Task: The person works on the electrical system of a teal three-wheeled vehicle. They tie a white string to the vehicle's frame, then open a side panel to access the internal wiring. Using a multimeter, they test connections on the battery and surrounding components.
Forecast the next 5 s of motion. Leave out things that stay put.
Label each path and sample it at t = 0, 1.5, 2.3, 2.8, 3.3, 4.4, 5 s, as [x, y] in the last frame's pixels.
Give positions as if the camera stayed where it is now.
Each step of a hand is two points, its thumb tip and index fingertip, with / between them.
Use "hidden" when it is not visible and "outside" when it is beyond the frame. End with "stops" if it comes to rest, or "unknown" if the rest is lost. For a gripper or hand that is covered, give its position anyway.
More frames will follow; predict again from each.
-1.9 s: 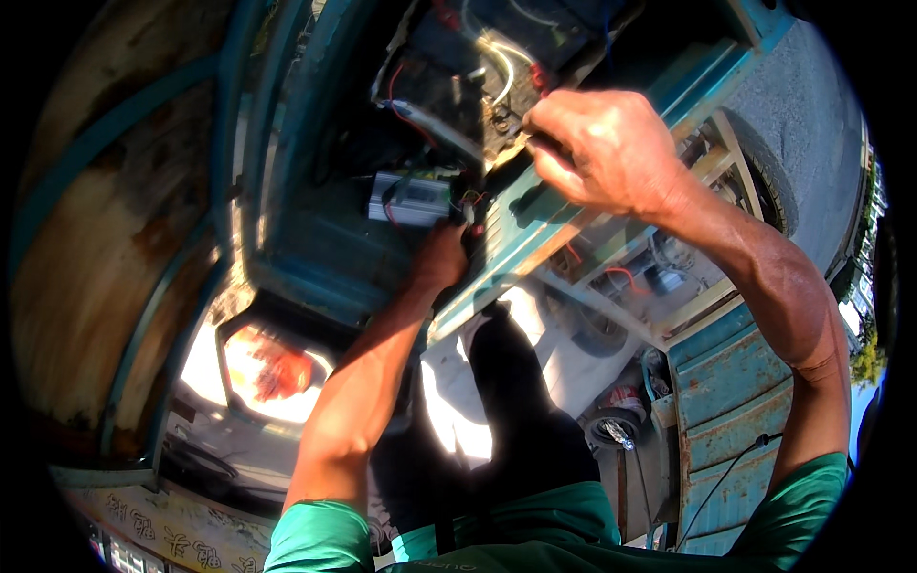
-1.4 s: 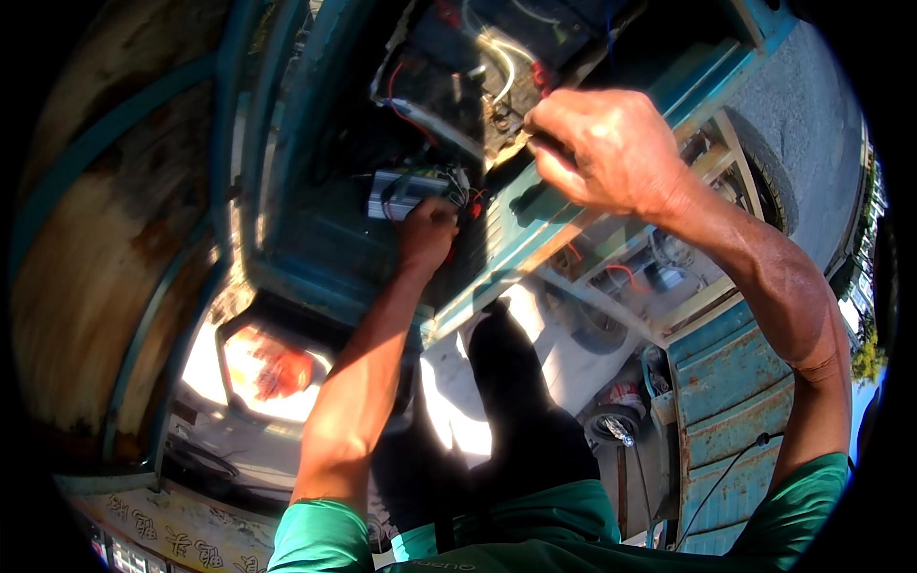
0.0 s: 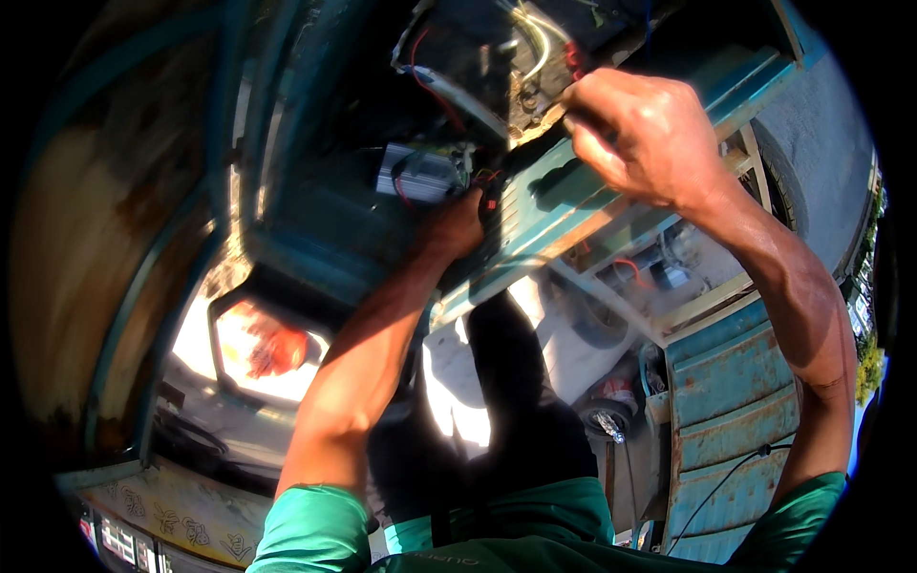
bundle of wires with white connectors: [474, 178] [460, 158] [465, 152] [464, 150] [466, 153] [469, 149] [462, 146]
left hand: [478, 222]/[477, 195] [453, 173]/[457, 158] [461, 175]/[455, 172] [466, 167]/[459, 164] [468, 177]/[462, 176] [468, 170]/[460, 168] [452, 168]/[445, 167]
right hand: [583, 123]/[588, 105] [575, 149]/[595, 135] [563, 146]/[583, 127] [570, 140]/[581, 116] [583, 120]/[585, 97] [586, 113]/[584, 90] [583, 111]/[580, 91]

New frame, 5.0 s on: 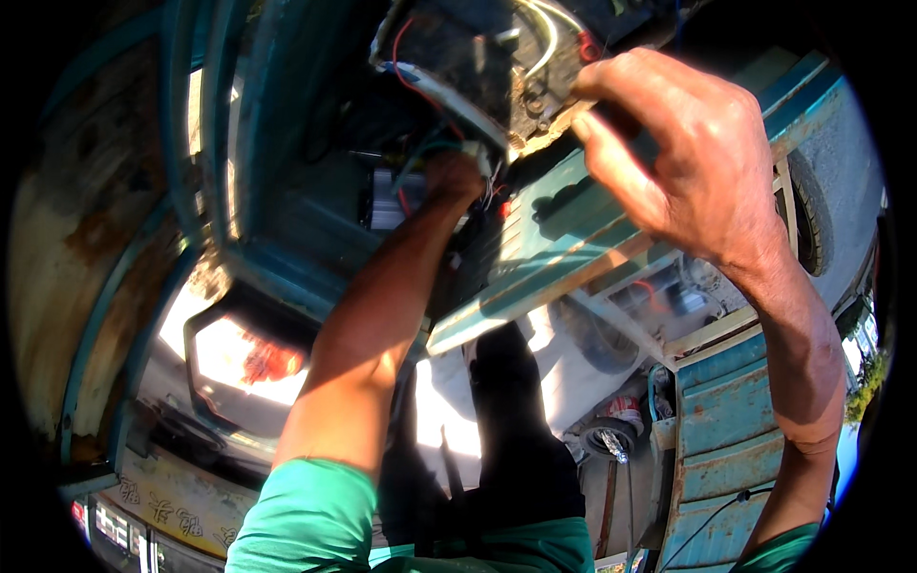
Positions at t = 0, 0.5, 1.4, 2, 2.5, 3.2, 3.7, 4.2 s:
left hand: [460, 177]/[453, 175] [458, 161]/[456, 176] [472, 176]/[462, 170] [473, 179]/[468, 180] [485, 174]/[486, 185] [463, 164]/[471, 159] [474, 186]/[471, 158] [474, 182]/[469, 155]

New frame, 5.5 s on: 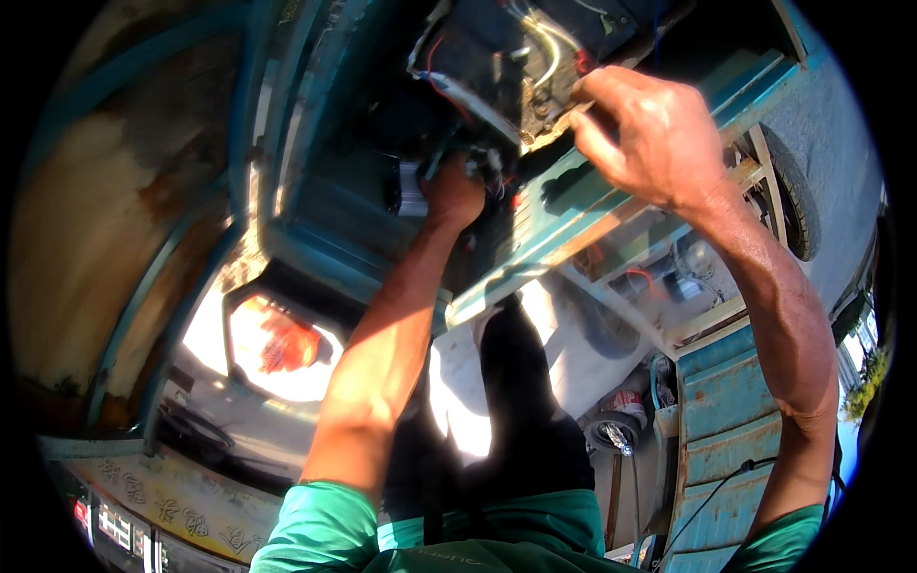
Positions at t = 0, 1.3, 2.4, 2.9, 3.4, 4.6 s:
left hand: [480, 175]/[473, 152] [348, 439]/[339, 429] [238, 462]/[237, 447] [293, 515]/[300, 511] [314, 536]/[323, 531] [198, 497]/[203, 498]
right hand: [587, 114]/[594, 97] [314, 384]/[318, 385] [174, 450]/[179, 444] [111, 432]/[117, 428] [105, 397]/[111, 395] [104, 438]/[105, 440]

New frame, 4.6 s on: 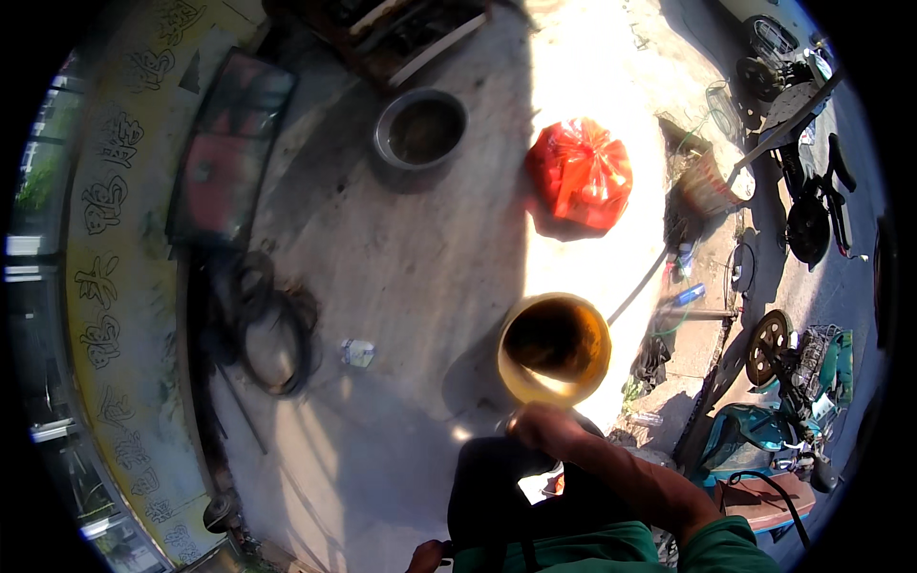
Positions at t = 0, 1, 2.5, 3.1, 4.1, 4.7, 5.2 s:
yellow multimeter: hidden hidden hidden outside [525, 89] [550, 68] [537, 61]
left hand: [445, 549]/[450, 552] [320, 252]/[325, 254] [377, 3]/[355, 21] outside/[371, 10] [453, 61]/[470, 58] outside outside
right hand: [519, 414]/[523, 424] [459, 248]/[459, 261] [489, 194]/[482, 199] [482, 152]/[475, 158] [549, 89]/[525, 65] [561, 71]/[537, 55] [558, 70]/[527, 52]

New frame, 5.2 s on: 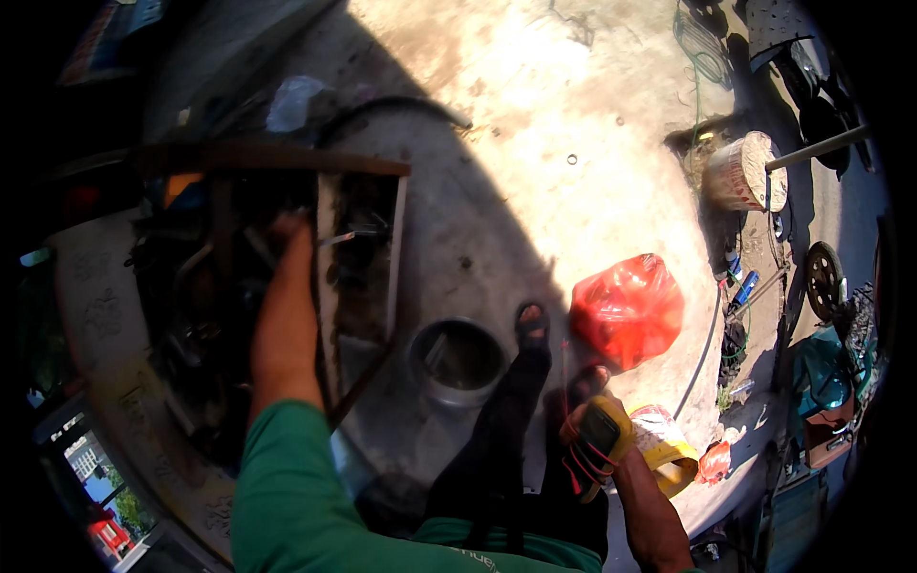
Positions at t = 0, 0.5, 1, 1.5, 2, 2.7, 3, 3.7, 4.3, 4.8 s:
yellow multimeter: [599, 438] [603, 449] [628, 498] [609, 524] [543, 549] outside [601, 567] [715, 519] [725, 539] [742, 527]
pair of test probes with leads: hidden hidden [665, 471] hidden hidden [599, 570] [638, 551] [721, 533] [724, 521] [778, 507]
left hand: [300, 209]/[293, 216] [330, 207]/[333, 202] [541, 411]/[545, 398] [593, 478]/[591, 486] [608, 508]/[597, 518] outside/[595, 569] [637, 560]/[629, 556] [714, 544]/[710, 542] [722, 523]/[720, 522] [777, 507]/[776, 504]
right hand: [616, 391]/[582, 423] [612, 393]/[584, 427] [651, 474]/[632, 500] [638, 502]/[629, 511] [585, 549]/[570, 559] outside [640, 561]/[636, 560] [721, 512]/[722, 506] [733, 530]/[734, 530] [748, 516]/[746, 518]

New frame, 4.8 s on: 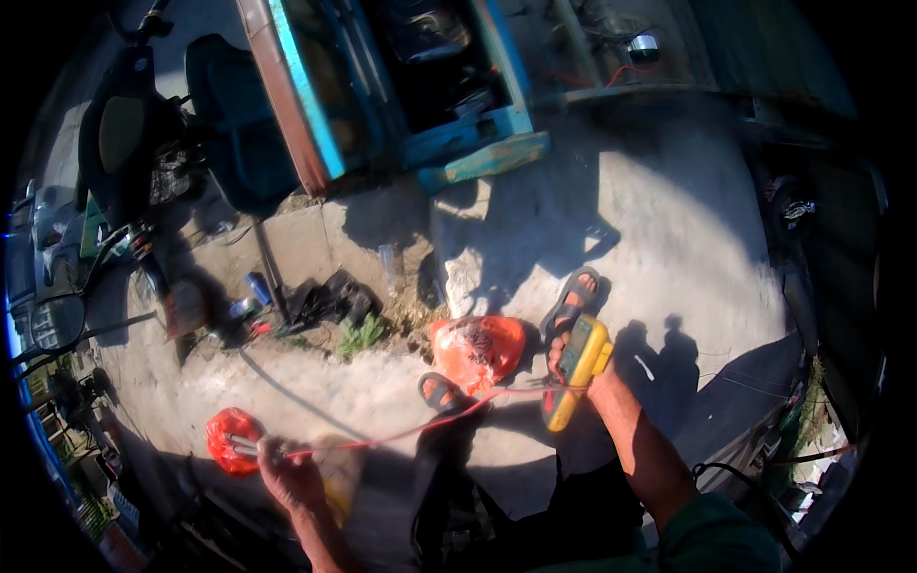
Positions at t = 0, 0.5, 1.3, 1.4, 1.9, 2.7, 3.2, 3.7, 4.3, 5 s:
yellow multimeter: [576, 372] [662, 168] outside outside outside outside outside outside outside hidden
pair of test probes with leads: [258, 450] [385, 452] [476, 160] [460, 130] [412, 115] [434, 90] [446, 90] [470, 93] [485, 74] [510, 41]
left hand: [265, 447]/[271, 441] [379, 438]/[391, 439] [507, 160]/[510, 183] [505, 116]/[506, 140] [451, 95]/[453, 110] [468, 72]/[469, 84] [477, 78]/[474, 86] [491, 94]/[492, 103] [474, 94]/[478, 97] [495, 100]/[497, 107]
right hand: [589, 319]/[572, 340] [663, 162]/[649, 168] outside outside outside outside [424, 5]/[431, 13] [465, 85]/[478, 93] [488, 74]/[496, 80] [511, 40]/[513, 47]

